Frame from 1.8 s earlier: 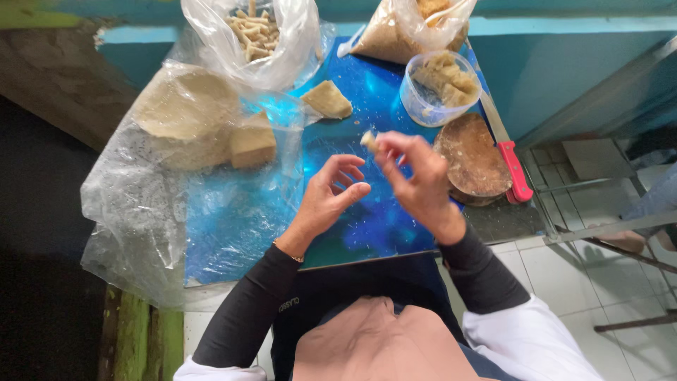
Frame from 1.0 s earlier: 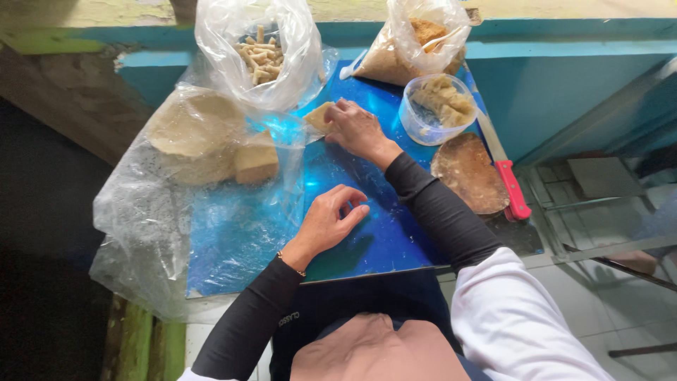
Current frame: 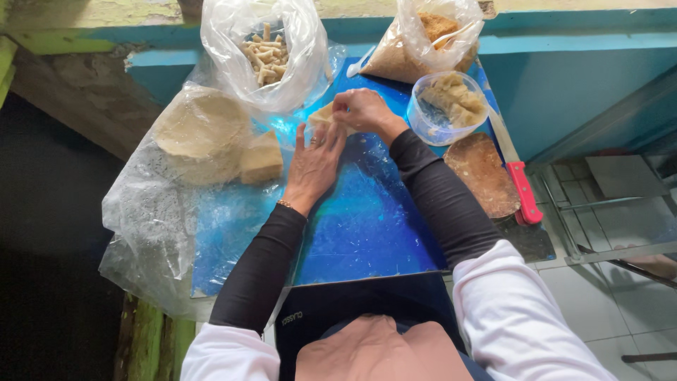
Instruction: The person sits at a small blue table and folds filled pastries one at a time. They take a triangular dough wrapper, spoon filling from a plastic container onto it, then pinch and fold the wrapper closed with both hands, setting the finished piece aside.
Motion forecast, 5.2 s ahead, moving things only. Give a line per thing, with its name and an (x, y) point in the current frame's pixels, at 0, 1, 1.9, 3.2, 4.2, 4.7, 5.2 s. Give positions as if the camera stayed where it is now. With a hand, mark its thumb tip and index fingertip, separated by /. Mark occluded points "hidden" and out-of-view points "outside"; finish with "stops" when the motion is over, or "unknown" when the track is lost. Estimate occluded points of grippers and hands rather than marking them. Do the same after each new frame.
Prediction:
triangular dough wrapper: (329, 114) (365, 186) (369, 210) stops
left hand: (332, 153)/(340, 128) (334, 150)/(344, 141) (350, 219)/(360, 205) (412, 104)/(415, 99) (416, 100)/(416, 98) (351, 172)/(353, 166) (349, 209)/(349, 204)
right hand: (335, 116)/(337, 110) (387, 198)/(376, 194) (451, 103)/(432, 98) (438, 108)/(433, 101) (440, 112)/(421, 107) (405, 188)/(381, 174) (390, 207)/(361, 191)

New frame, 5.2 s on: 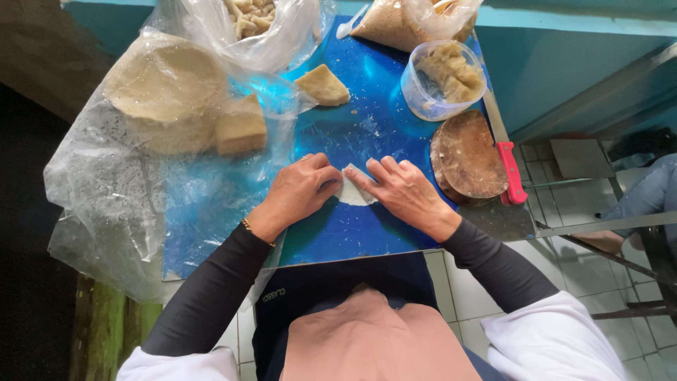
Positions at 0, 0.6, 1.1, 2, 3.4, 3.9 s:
small white plastic spoon: hidden hidden hidden (442, 3) outside (427, 89)
left hand: (335, 185)/(335, 180) (335, 185)/(335, 183) (332, 185)/(333, 181) (329, 193)/(333, 187) (333, 190)/(332, 187) (328, 172)/(331, 165)
right hand: (378, 184)/(349, 166) (386, 164)/(362, 151) (449, 128)/(447, 100) outside outside (463, 80)/(452, 83)

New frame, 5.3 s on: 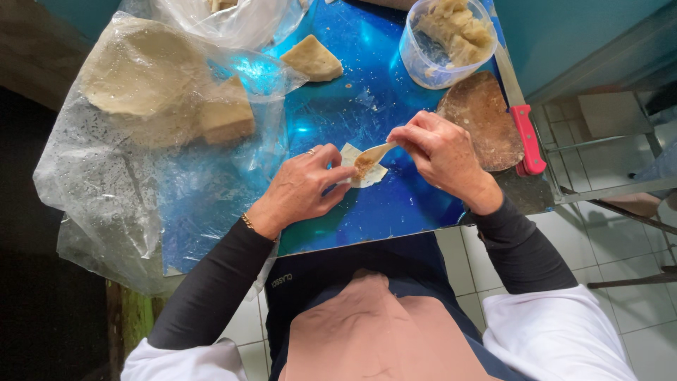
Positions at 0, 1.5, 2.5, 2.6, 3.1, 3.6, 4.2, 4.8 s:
triangular dough wrapper: (362, 167) (355, 167) (354, 163) (353, 162) (348, 157) (349, 158) (350, 155) (349, 151)
left hand: (345, 186)/(352, 172) (332, 173)/(324, 170) (346, 186)/(345, 177) (347, 186)/(345, 178) (345, 169)/(343, 167) (342, 168)/(338, 163) (345, 157)/(341, 154) (345, 156)/(341, 155)
right hand: (397, 142)/(395, 137) (377, 168)/(385, 165) (363, 186)/(361, 169) (359, 188)/(358, 172) (353, 169)/(356, 158) (356, 174)/(356, 167) (354, 168)/(358, 161) (355, 161)/(361, 156)

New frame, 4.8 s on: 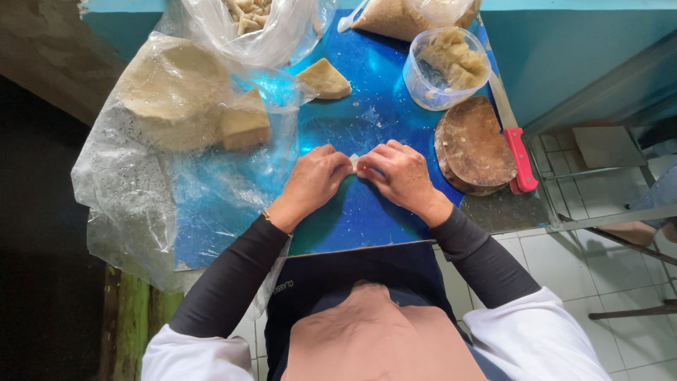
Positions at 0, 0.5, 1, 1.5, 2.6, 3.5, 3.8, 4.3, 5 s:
triangular dough wrapper: (354, 163) (355, 160) (347, 145) hidden hidden hidden hidden hidden hidden
triangular dough wrapper: hidden hidden hidden hidden (321, 75) (349, 55) (370, 89) (379, 171) (373, 182)
left hand: (350, 168)/(346, 167) (349, 166)/(348, 159) (348, 148)/(344, 147) (335, 132)/(338, 135) (314, 114)/(319, 78) (317, 113)/(316, 84) (333, 113)/(331, 80) (361, 165)/(371, 146) (353, 213)/(366, 199)
right hand: (360, 173)/(365, 168) (360, 170)/(359, 161) (354, 163)/(351, 141) outside (328, 74)/(329, 72) (353, 43)/(357, 37) (375, 78)/(374, 72) (392, 180)/(376, 144) (399, 201)/(380, 188)

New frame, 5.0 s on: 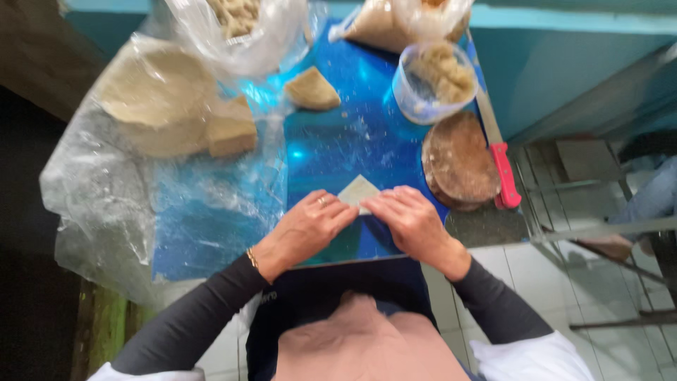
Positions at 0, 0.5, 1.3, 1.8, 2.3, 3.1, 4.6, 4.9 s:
small white plastic spoon: hidden hidden hidden hidden hidden hidden (440, 42) (407, 134)
left hand: (339, 224)/(353, 211) (344, 197)/(355, 189) (335, 197)/(345, 191) (334, 200)/(348, 190) (334, 203)/(347, 195) (333, 204)/(344, 197) (330, 198)/(338, 188) (329, 194)/(336, 185)
right hand: (386, 213)/(366, 200) (449, 81)/(432, 79) (424, 106)/(427, 103) (393, 181)/(367, 166) (395, 183)/(363, 171) (431, 14)/(438, 15) (477, 36)/(469, 40) (444, 124)/(434, 127)

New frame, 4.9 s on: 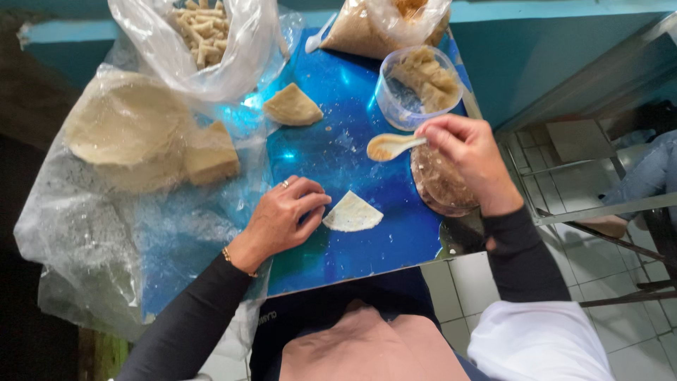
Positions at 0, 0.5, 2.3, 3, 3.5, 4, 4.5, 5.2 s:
small white plastic spoon: (394, 145) (364, 206) hidden hidden hidden hidden hidden hidden
left hand: (319, 213)/(326, 203) (323, 212)/(329, 206) (329, 227)/(322, 217) (331, 216)/(325, 213) (345, 228)/(343, 215) (347, 226)/(343, 217) (343, 207)/(341, 203) (347, 203)/(342, 198)
right hand: (430, 132)/(421, 136) (397, 203)/(388, 195) unknown

